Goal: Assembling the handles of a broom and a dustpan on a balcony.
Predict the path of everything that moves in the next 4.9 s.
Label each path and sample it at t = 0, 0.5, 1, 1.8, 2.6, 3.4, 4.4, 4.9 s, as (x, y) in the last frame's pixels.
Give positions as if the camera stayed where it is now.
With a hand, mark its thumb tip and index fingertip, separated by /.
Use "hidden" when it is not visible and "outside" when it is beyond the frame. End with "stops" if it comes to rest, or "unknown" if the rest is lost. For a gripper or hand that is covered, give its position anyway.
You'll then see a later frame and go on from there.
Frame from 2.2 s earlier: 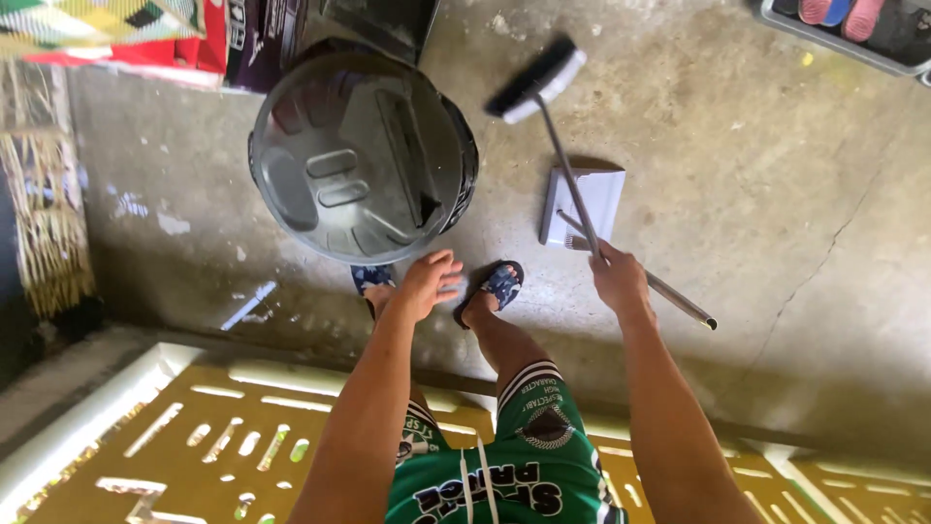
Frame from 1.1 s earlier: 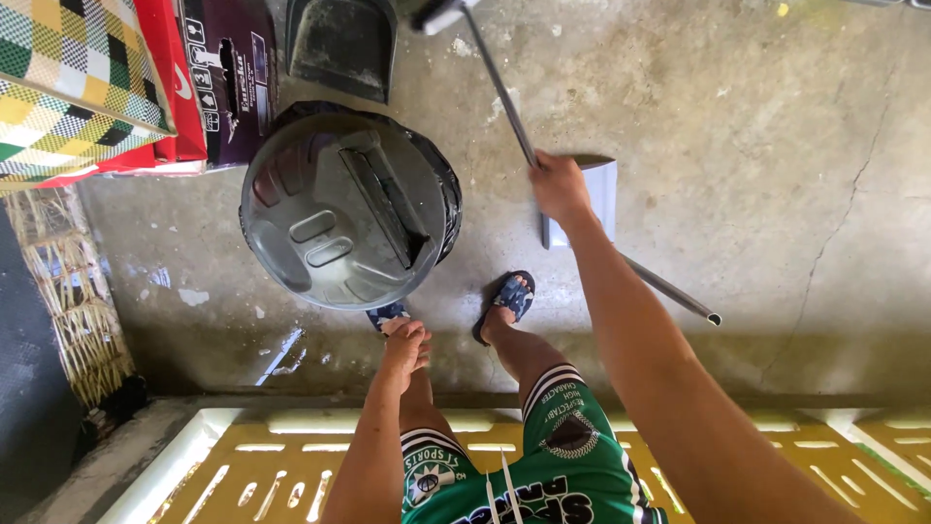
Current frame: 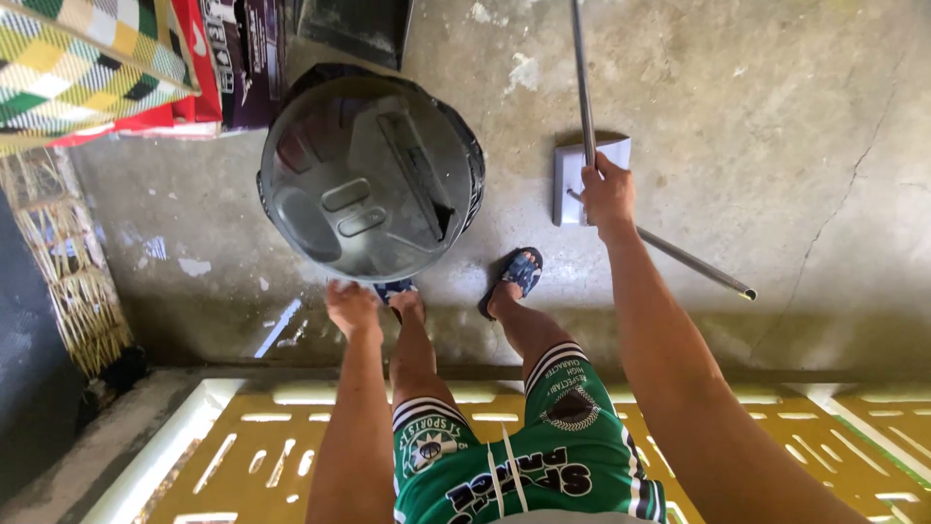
gray broom with metal handle: (582, 73) (562, 117) (482, 130) (607, 113) (602, 145) (612, 102) (621, 60) (647, 118)
dark gray lidded trash bin: (370, 175) (372, 175) (373, 171) (465, 135) (513, 61) (504, 1) outside outside
left hand: (357, 285)/(344, 276) (258, 204)/(251, 185) (285, 208)/(270, 207) (399, 196)/(369, 208) (426, 104)/(413, 109) (459, 76)/(418, 57) (426, 47)/(385, 16) (421, 147)/(405, 122)
right hand: (588, 170)/(582, 163) (572, 226)/(566, 224) (526, 247)/(530, 233) (606, 187)/(601, 185) (600, 180)/(600, 168) (601, 166)/(602, 156) (610, 138)/(605, 136) (601, 255)/(615, 242)

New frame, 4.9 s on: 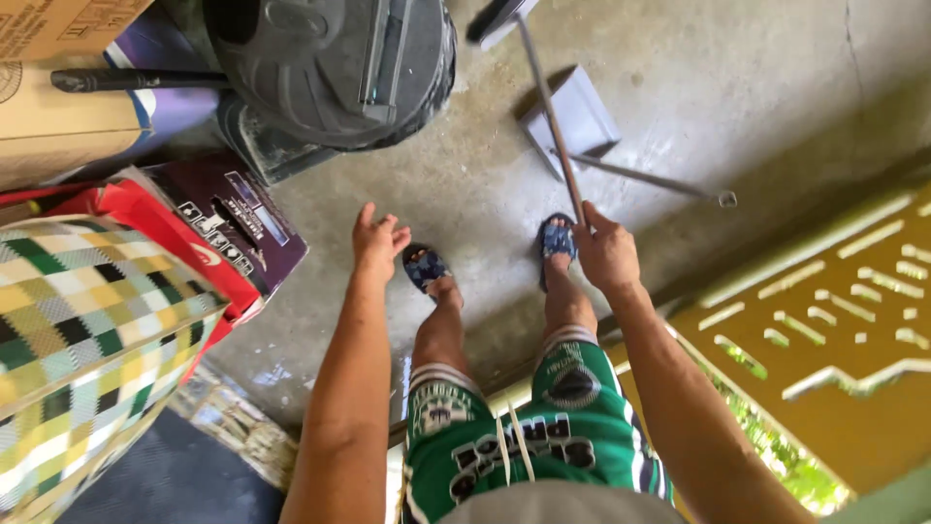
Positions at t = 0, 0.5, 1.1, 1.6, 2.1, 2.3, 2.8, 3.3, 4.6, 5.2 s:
gray broom with metal handle: (541, 87) (466, 235) (518, 224) (650, 247) (569, 287) (650, 257) (633, 302) (572, 422) (554, 405) (552, 426)
gray long-handled dustpan: (575, 124) (575, 124) (565, 116) (597, 93) (510, 97) (484, 142) (462, 190) (466, 186) (508, 220) (516, 212)
left hand: (392, 219)/(371, 205) (408, 298)/(396, 280) (691, 199)/(700, 161) (766, 130)/(752, 125) (661, 233)/(666, 223) (589, 269)/(591, 261) (498, 277)/(498, 269) (497, 301)/(501, 295) (549, 343)/(557, 341) (544, 340)/(552, 336)
right hand: (576, 227)/(585, 204) (537, 335)/(527, 316) (561, 347)/(551, 330) (668, 345)/(656, 326) (625, 395)/(616, 384) (668, 360)/(665, 344) (628, 391)/(626, 376) (512, 467)/(515, 465) (520, 404)/(520, 410) (522, 420)/(525, 422)

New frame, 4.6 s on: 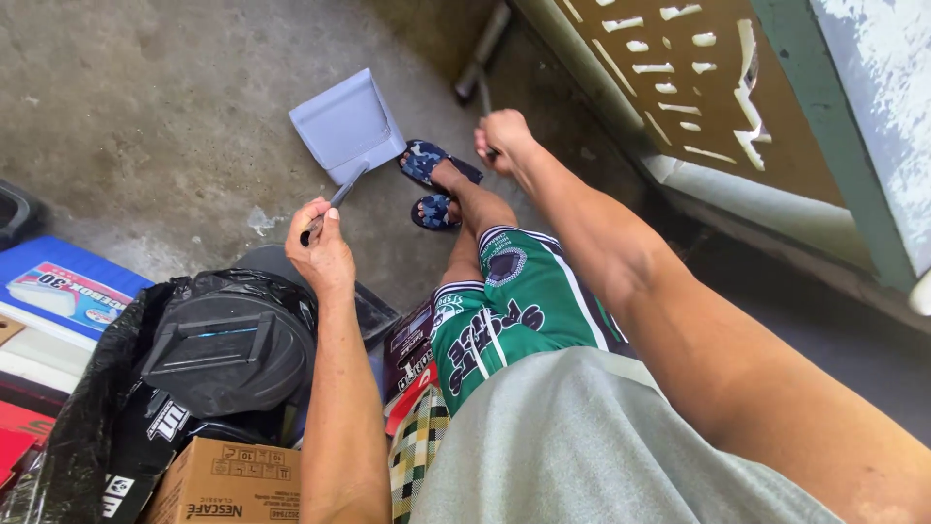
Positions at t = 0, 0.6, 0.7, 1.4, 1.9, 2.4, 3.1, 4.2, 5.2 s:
gray broom with metal handle: (482, 80) (498, 88) (464, 67) outside outside outside outside (47, 98) outside
gray long-handled dustpan: (348, 128) (323, 123) (323, 128) (271, 138) (206, 106) (161, 136) (135, 219) (107, 312) (95, 252)
left hand: (334, 213)/(328, 207) (334, 219)/(327, 211) (331, 224)/(324, 217) (324, 250)/(318, 247) (285, 218)/(277, 215) (272, 235)/(262, 234) (246, 299)/(236, 301) (218, 319)/(207, 327) (184, 241)/(175, 249)
right hand: (489, 125)/(488, 131) (497, 130)/(491, 134) (469, 113)/(462, 118) (413, 36)/(406, 39) outside outside outside (105, 39)/(116, 49) outside

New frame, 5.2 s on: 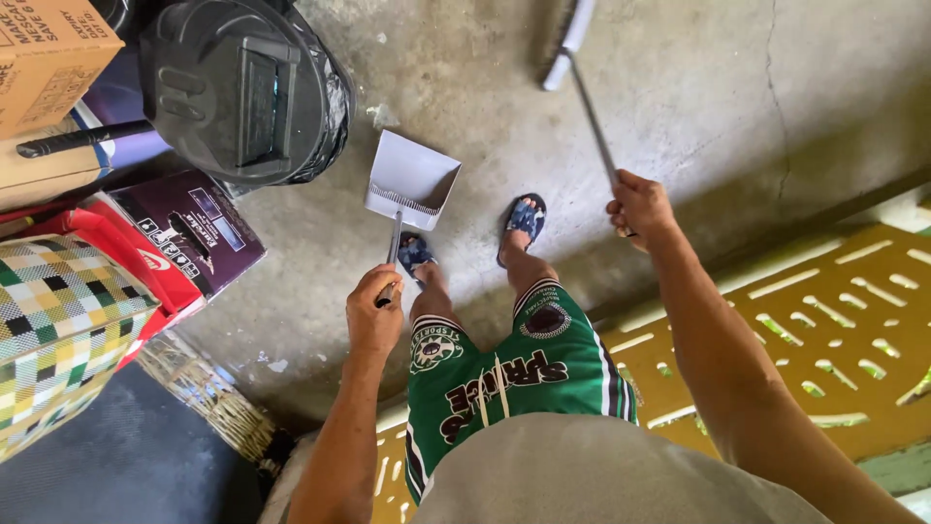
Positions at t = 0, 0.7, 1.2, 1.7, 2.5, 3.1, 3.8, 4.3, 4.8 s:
gray broom with metal handle: (582, 90) (428, 11) (386, 0) outside outside outside outside outside (539, 11)
gray long-handled dustpan: (412, 180) (379, 94) (361, 100) (361, 76) (381, 32) (401, 31) (469, 62) (532, 42) (518, 84)
left hand: (400, 283)/(396, 275) (396, 205)/(389, 196) (387, 192)/(381, 185) (387, 180)/(380, 171) (391, 135)/(385, 124) (394, 134)/(388, 125) (431, 170)/(430, 161) (480, 165)/(480, 152) (464, 192)/(465, 181)
right hand: (611, 187)/(604, 179) (485, 98)/(478, 97) (454, 72)/(446, 69) (467, 63)/(459, 60) (471, 51)/(467, 49) (490, 76)/(490, 70) (570, 78)/(558, 69) (735, 32)/(734, 21) (595, 98)/(584, 88)

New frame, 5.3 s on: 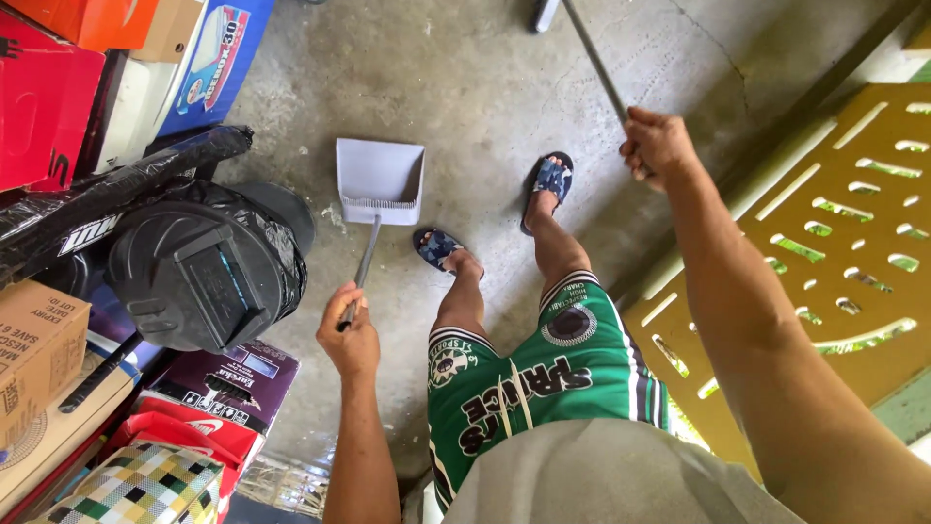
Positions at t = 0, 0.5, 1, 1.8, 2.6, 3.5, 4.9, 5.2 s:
gray broom with metal handle: (588, 47) (434, 211) (692, 70) (745, 73) (795, 99) (634, 266) (701, 236) (768, 248)
gray long-handled dustpan: (380, 182) (324, 161) (408, 136) (567, 51) outside outside (782, 151) (786, 173)
left hand: (362, 302)/(358, 293) (284, 289)/(278, 280) (344, 259)/(343, 248) (466, 155)/(471, 141) (571, 58)/(582, 41) outside (760, 58)/(774, 59) (780, 80)/(790, 83)
right hand: (624, 127)/(617, 116) (506, 263)/(502, 264) (708, 129)/(699, 123) (781, 146)/(766, 145) (818, 183)/(803, 183) (602, 276)/(607, 277) (657, 228)/(660, 231) (694, 280)/(692, 276)

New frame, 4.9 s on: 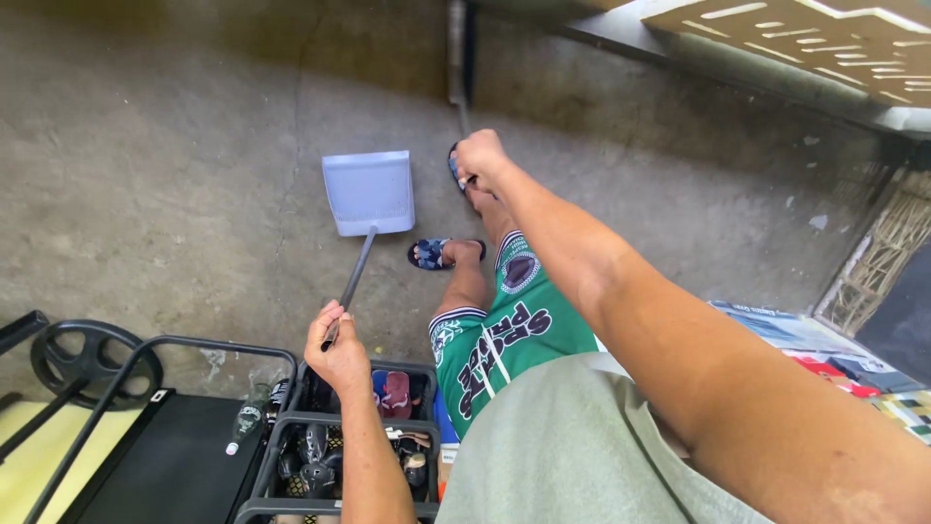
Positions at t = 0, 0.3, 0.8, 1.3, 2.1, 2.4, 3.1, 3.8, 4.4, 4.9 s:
gray broom with metal handle: (461, 99) (447, 96) (615, 87) (464, 76) (411, 66) (364, 77) (350, 64) (415, 90) (320, 126) (275, 181)
gray long-handled dustpan: (370, 194) (385, 184) (388, 176) (391, 192) (348, 208) (343, 227) (328, 217) (309, 253) (296, 302) (288, 335)
left hand: (346, 318)/(341, 310) (350, 306)/(347, 298) (354, 301)/(350, 294) (353, 309)/(350, 301) (357, 335)/(349, 328) (356, 345)/(347, 339) (366, 341)/(357, 338) (366, 361)/(356, 360) (369, 392)/(358, 393) (369, 410)/(359, 411)
right hand: (473, 159)/(475, 157) (510, 173)/(507, 174) (593, 173)/(592, 173) (511, 162)/(504, 160) (430, 122)/(428, 126) (429, 135)/(433, 143) (375, 106)/(373, 110) (451, 137)/(449, 139) (410, 157)/(411, 160) (305, 184)/(302, 190)

